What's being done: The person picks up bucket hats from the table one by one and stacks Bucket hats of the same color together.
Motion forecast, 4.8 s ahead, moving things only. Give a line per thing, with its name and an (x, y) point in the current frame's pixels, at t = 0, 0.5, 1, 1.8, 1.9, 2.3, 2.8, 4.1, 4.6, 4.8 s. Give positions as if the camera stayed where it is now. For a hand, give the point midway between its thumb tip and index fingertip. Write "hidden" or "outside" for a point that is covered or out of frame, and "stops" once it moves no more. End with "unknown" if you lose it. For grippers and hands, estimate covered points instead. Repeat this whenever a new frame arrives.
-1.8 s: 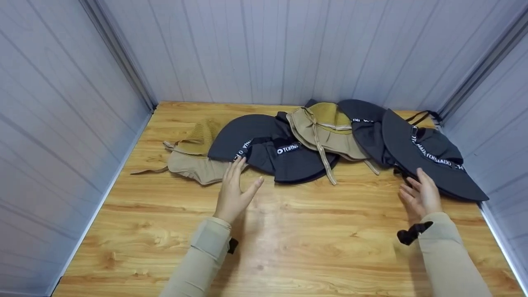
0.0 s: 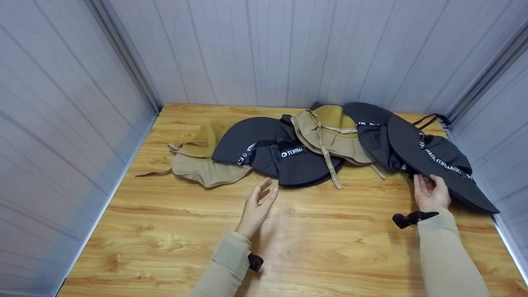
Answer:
dark gray bucket hat with lettered band: hidden (436, 166) (420, 154) (376, 148) (368, 150) (346, 158) (328, 166) (300, 177) (295, 182) (292, 187)
left hand: (270, 182) (272, 180) (272, 179) (276, 179) (276, 179) (277, 178) (273, 175) (268, 183) (259, 185) (253, 189)

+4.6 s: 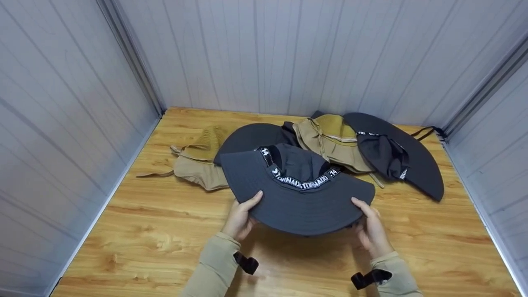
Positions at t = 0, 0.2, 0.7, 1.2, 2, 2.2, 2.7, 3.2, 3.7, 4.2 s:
dark gray bucket hat with lettered band: (298, 186) (295, 191) (286, 202) (266, 218) (250, 235) stops
left hand: (261, 188) (255, 192) (229, 191) (203, 188) (204, 206) (227, 217) (239, 232) (238, 232) (237, 222) (234, 162)
right hand: (350, 196) (351, 195) (344, 201) (325, 212) (306, 230) (306, 230) (305, 230) (305, 229) (303, 228) (297, 216)

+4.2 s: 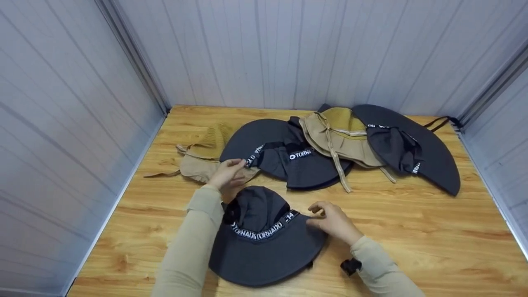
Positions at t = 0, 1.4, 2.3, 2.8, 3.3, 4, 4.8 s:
dark gray bucket hat with lettered band: (261, 148) (261, 152) (272, 166) (263, 166) (253, 156) (274, 165) (276, 165)
left hand: (240, 160) (230, 157) (248, 169) (243, 172) (251, 172) (272, 176) (260, 174)
right hand: (305, 214) (299, 182) (306, 180) (306, 180) (287, 177) (283, 170) (298, 176)

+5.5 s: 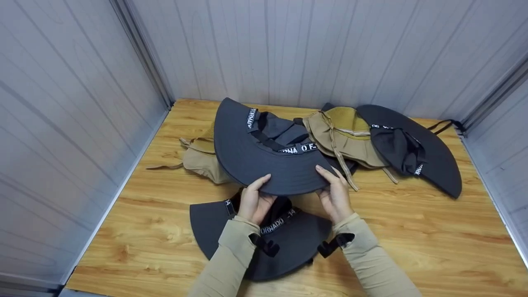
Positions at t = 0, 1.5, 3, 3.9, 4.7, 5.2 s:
dark gray bucket hat with lettered band: (276, 150) (282, 160) (272, 188) (265, 217) (259, 225) (259, 224)
left hand: (267, 169) (249, 166) (209, 154) (203, 182) (199, 196) (198, 197)
right hand: (316, 163) (326, 166) (328, 182) (316, 204) (306, 215) (310, 215)

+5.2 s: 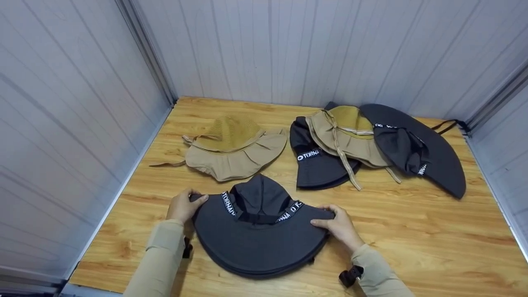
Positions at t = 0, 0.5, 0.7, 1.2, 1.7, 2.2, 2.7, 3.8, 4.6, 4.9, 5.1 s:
left hand: (200, 195) (219, 194) (235, 199) (241, 218) stops
right hand: (312, 214) (312, 209) (298, 204) (282, 223) (282, 227) (282, 228) (282, 229) (306, 194) (362, 150) (363, 151) unknown

